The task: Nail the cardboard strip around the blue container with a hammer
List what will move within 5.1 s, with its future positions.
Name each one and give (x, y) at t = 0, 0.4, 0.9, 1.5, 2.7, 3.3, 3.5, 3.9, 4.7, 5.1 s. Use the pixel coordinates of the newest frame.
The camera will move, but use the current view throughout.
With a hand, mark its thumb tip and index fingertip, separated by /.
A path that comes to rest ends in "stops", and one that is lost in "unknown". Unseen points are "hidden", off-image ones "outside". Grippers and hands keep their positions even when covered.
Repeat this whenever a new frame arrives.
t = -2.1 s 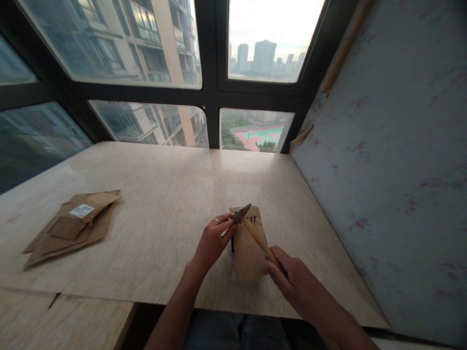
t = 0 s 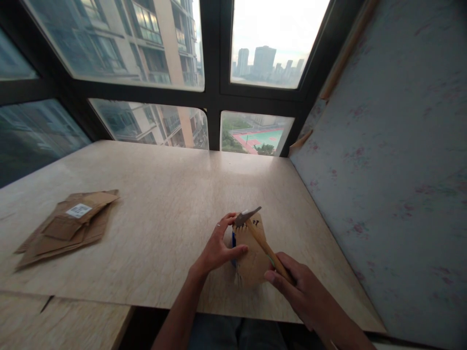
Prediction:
wooden-handled hammer: (269, 251) (267, 251) (264, 254) (264, 249) (276, 240) (272, 240) (272, 240) (272, 240) (302, 262) (299, 257)
left hand: (245, 248)/(238, 220) (246, 248)/(239, 220) (246, 249)/(239, 219) (247, 249)/(239, 220) (241, 231)/(243, 223) (243, 226)/(243, 227) (243, 227)/(243, 227) (243, 228)/(243, 224) (158, 269)/(153, 253) (59, 318)/(51, 305)
right hand: (266, 271)/(271, 280) (264, 270)/(271, 281) (264, 272)/(272, 284) (263, 270)/(268, 280) (264, 250)/(268, 253) (263, 252)/(265, 251) (263, 251)/(265, 250) (263, 252)/(265, 251) (286, 275)/(292, 281) (288, 275)/(292, 279)

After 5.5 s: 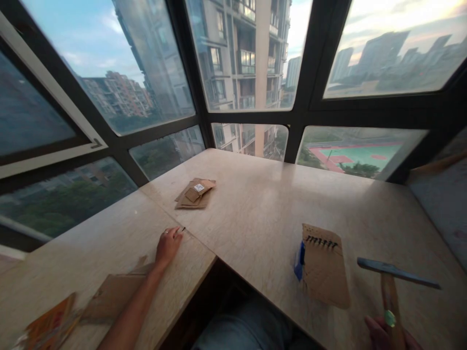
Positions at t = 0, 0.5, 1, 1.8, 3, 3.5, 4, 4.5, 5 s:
wooden-handled hammer: (392, 306) (390, 306) (387, 303) (378, 283) (373, 287) (398, 301) (401, 306) stops
small black nail: (182, 229) (189, 223) (279, 228) (304, 269) (297, 269) (317, 234) (339, 240) (340, 241) (343, 242)
left hand: (180, 232)/(181, 230) (187, 224)/(187, 226) (283, 232)/(277, 232) (312, 276)/(304, 275) (305, 276)/(297, 275) (317, 240)/(314, 225) (338, 239)/(343, 239) (335, 245)/(343, 238) (340, 242)/(346, 243)

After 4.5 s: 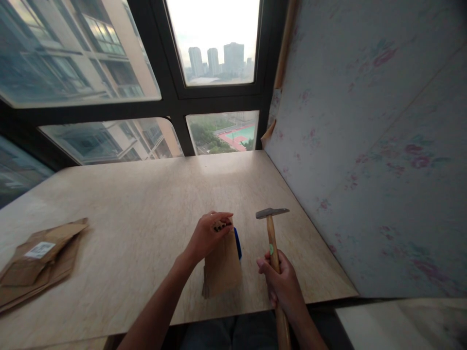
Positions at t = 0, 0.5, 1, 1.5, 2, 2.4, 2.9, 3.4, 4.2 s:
wooden-handled hammer: (272, 244) (273, 244) (274, 247) (273, 247) (272, 246) (271, 243) (264, 239) (257, 236) (258, 240)
right hand: (259, 257)/(266, 259) (260, 257)/(267, 259) (261, 257)/(268, 260) (261, 257)/(267, 260) (259, 257)/(267, 260) (259, 257)/(266, 259) (270, 265)/(269, 276) (259, 259)/(266, 275) (258, 259)/(267, 274)

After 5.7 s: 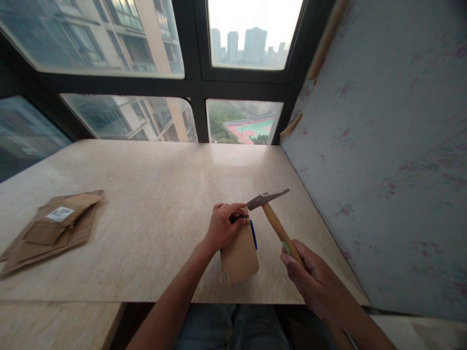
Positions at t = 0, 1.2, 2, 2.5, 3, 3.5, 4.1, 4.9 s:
wooden-handled hammer: (281, 233) (279, 236) (284, 240) (287, 246) stops
left hand: (247, 220)/(247, 208) (246, 220)/(246, 209) (232, 225)/(230, 208) (235, 224)/(232, 208) (231, 225)/(230, 218) (224, 226)/(227, 224) (225, 225)/(227, 225) (226, 226)/(227, 227)
right hand: (281, 253)/(289, 270) (280, 256)/(286, 272) (281, 263)/(286, 276) (285, 268)/(285, 279) (289, 266)/(288, 272) (286, 266)/(285, 271) stops

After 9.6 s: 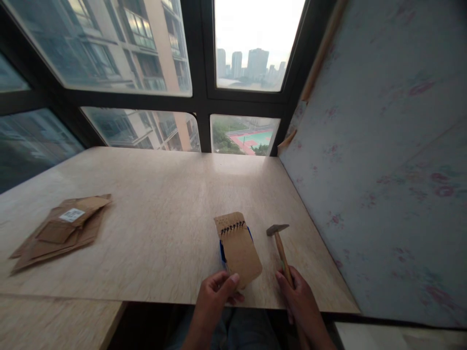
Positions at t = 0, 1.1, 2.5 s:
wooden-handled hammer: (282, 257) (337, 272) (274, 239)
cardboard strip with a row of nails: (239, 249) (293, 256) (302, 250)
left hand: (239, 273)/(238, 288) (291, 267)/(280, 273) (275, 282)/(278, 281)
right hand: (277, 271)/(276, 277) (329, 280)/(324, 281) (271, 248)/(273, 245)

